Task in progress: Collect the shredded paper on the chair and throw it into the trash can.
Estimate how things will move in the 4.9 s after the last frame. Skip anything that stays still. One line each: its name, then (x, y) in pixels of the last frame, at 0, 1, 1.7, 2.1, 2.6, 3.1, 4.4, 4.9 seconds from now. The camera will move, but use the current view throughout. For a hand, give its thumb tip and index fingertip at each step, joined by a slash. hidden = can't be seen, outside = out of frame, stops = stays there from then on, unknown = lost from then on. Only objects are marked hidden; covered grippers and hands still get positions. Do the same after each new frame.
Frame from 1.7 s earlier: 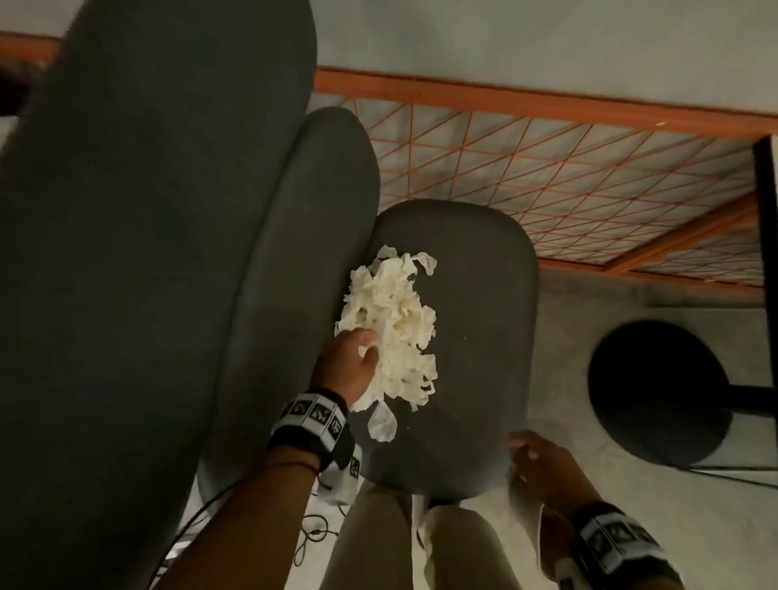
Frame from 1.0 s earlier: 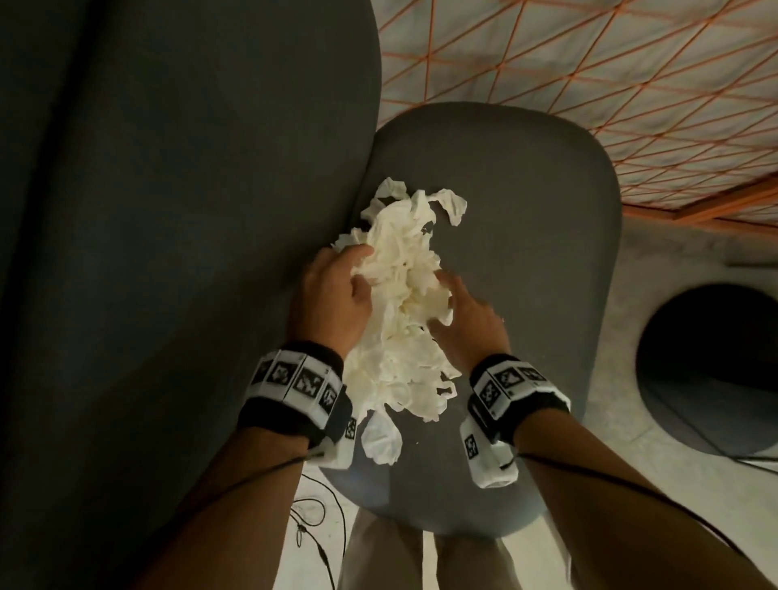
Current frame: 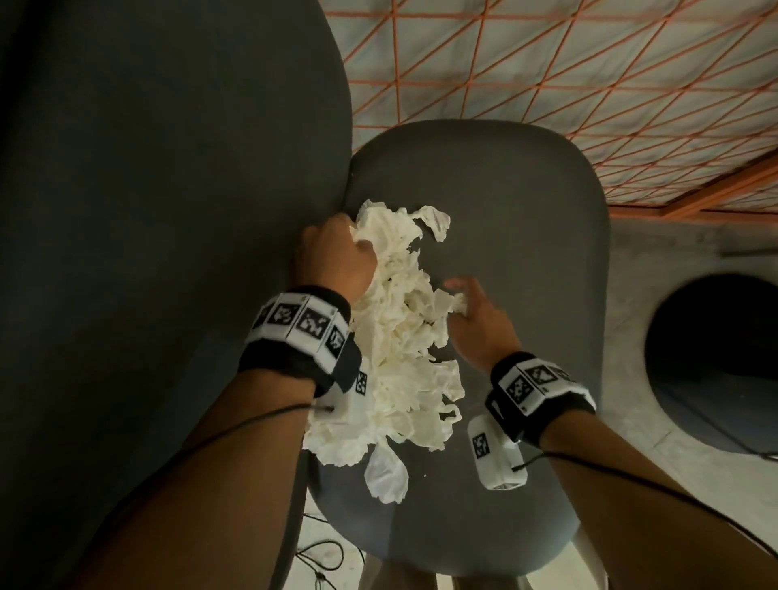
pile of shredded white paper: (395, 341) (383, 336) (380, 333) (384, 336) (375, 359) (360, 357) (373, 371) (373, 371)
wad of shredded white paper: hidden (316, 264) (328, 289) (305, 313) (272, 349) (270, 374) (386, 339) outside
wad of shredded white paper: hidden (438, 221) (458, 296) (441, 298) (470, 331) (447, 342) (547, 524) outside
left hand: (361, 241)/(355, 236) (329, 265)/(322, 262) (352, 289)/(330, 292) (408, 348)/(377, 310) (278, 350)/(295, 320) (277, 388)/(288, 325) (411, 360)/(437, 333) outside
right hand: (453, 315)/(443, 286) (435, 233)/(429, 213) (462, 269)/(471, 292) (420, 296)/(422, 279) (458, 308)/(471, 328) (377, 393)/(384, 352) (532, 462)/(551, 474) outside

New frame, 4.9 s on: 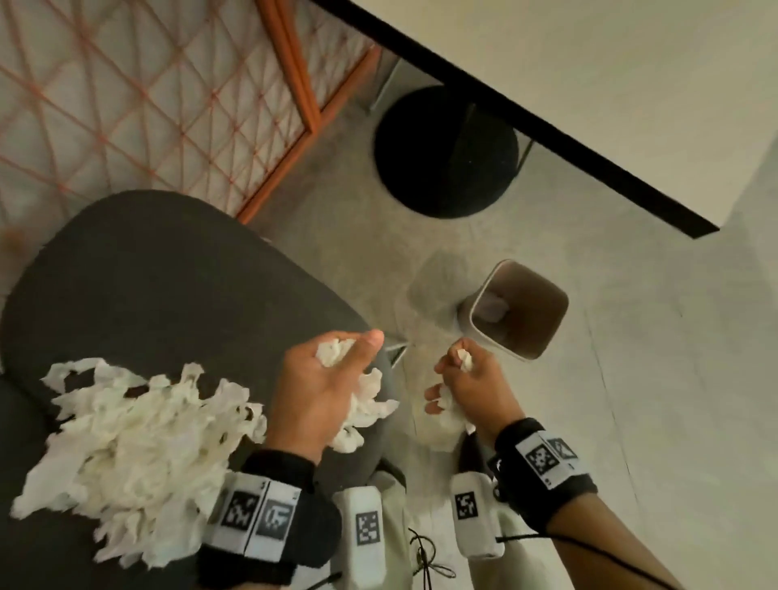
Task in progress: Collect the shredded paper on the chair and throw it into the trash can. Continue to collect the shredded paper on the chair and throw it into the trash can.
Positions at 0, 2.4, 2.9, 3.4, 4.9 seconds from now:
pile of shredded white paper: (143, 462) (143, 462) (143, 462) (143, 462) (163, 432)

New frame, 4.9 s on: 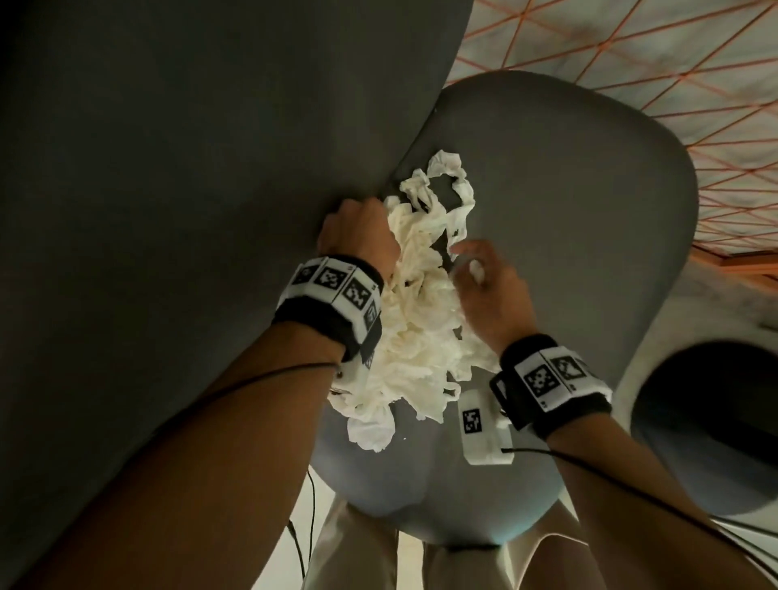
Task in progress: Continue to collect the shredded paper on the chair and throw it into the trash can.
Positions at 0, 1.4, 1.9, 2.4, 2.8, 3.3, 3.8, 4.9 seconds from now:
pile of shredded white paper: (413, 310) (437, 318) (429, 318) (418, 317) (449, 312) (481, 332) (441, 342) (409, 340)
wad of shredded white paper: hidden (407, 241) (377, 225) (381, 224) (405, 266) (405, 280) (405, 294) (506, 235)
wad of shredded white paper: (475, 270) (525, 264) (544, 204) (498, 188) (605, 192) (623, 247) (603, 303) (547, 376)
left hand: (387, 228)/(377, 210) (430, 236)/(419, 235) (381, 227)/(405, 206) (381, 235)/(412, 208) (419, 261)/(442, 245) (510, 317)/(504, 261) (416, 294)/(443, 267) (512, 246)/(499, 232)
right hand: (459, 269)/(452, 251) (495, 257)/(501, 265) (532, 208)/(526, 193) (492, 183)/(490, 193) (597, 189)/(602, 172) (580, 246)/(623, 241) (559, 290)/(598, 272) (575, 374)/(576, 368)

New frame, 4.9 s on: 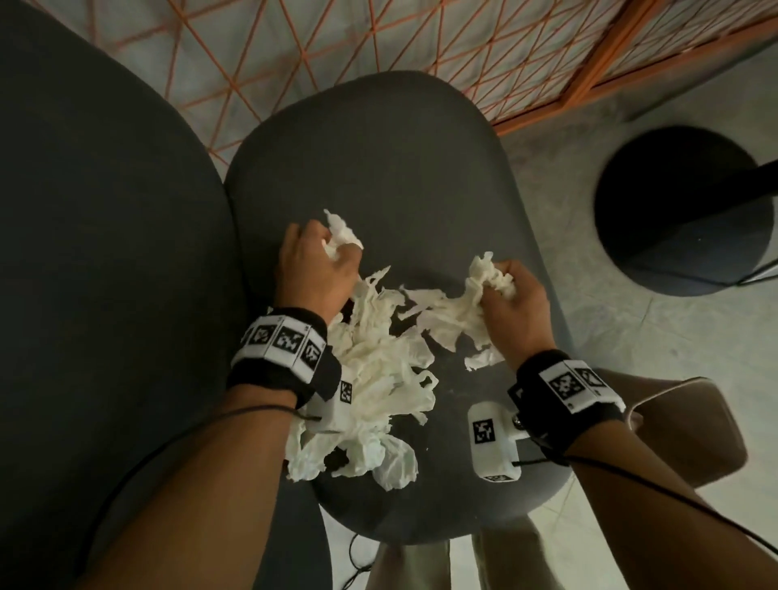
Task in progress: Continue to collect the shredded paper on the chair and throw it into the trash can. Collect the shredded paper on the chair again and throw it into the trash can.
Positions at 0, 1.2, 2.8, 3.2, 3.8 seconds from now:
wad of shredded white paper: (340, 237) (764, 578) hidden hidden hidden
wad of shredded white paper: (468, 307) outside hidden hidden hidden
left hand: (350, 241)/(335, 239) outside (611, 550)/(623, 521) unknown
right hand: (485, 287)/(481, 281) outside outside unknown

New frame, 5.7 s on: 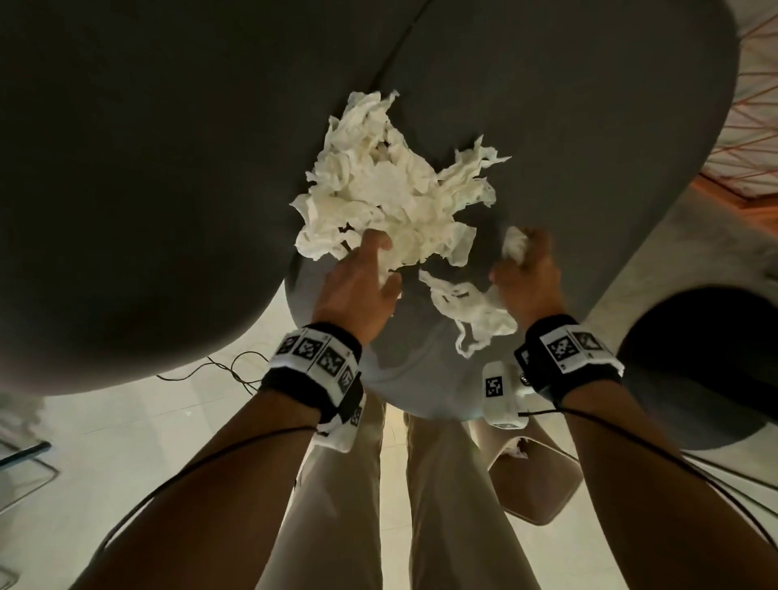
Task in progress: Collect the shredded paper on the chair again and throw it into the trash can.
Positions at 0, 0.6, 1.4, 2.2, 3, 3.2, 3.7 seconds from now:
wad of shredded white paper: (384, 262) (352, 252) (389, 292) (395, 289) (488, 296) (536, 364) (528, 533)
wad of shredded white paper: (474, 307) (455, 308) (455, 318) (538, 315) (581, 380) (580, 456) (503, 568)
left hand: (396, 271)/(387, 242) (375, 230)/(360, 249) (397, 280)/(388, 274) (425, 270)/(412, 291) (533, 297)/(501, 312) (550, 385)/(557, 388) (512, 524)/(539, 547)
right hand: (506, 265)/(513, 234) (470, 244)/(470, 253) (429, 310)/(441, 276) (529, 287)/(545, 265) (598, 355)/(619, 357) (561, 442)/(597, 452) (506, 575)/(514, 588)

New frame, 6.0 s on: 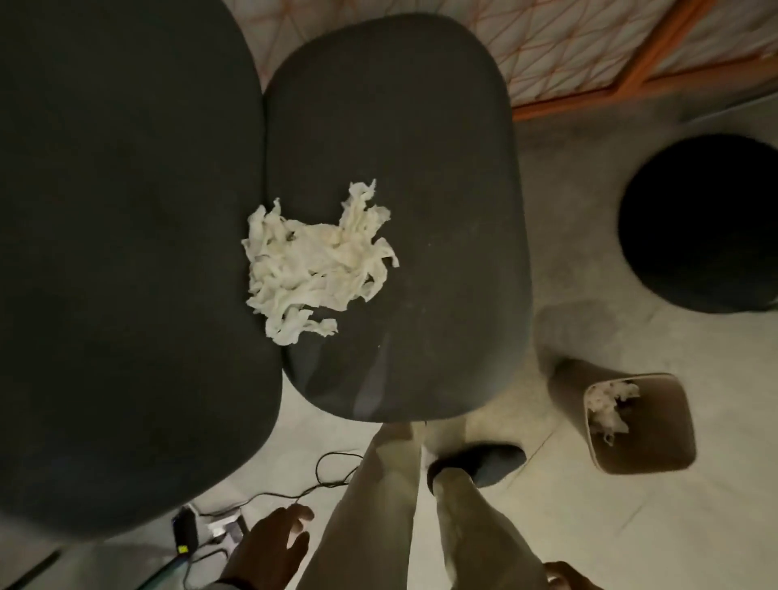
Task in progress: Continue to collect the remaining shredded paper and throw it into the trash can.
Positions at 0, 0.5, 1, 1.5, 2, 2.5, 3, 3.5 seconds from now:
wad of shredded white paper: hidden hidden hidden (291, 311) (285, 315) (336, 342) (315, 325) (385, 326)
wad of shredded white paper: hidden hidden hidden (369, 266) (403, 272) (376, 250) (396, 254) (406, 270)

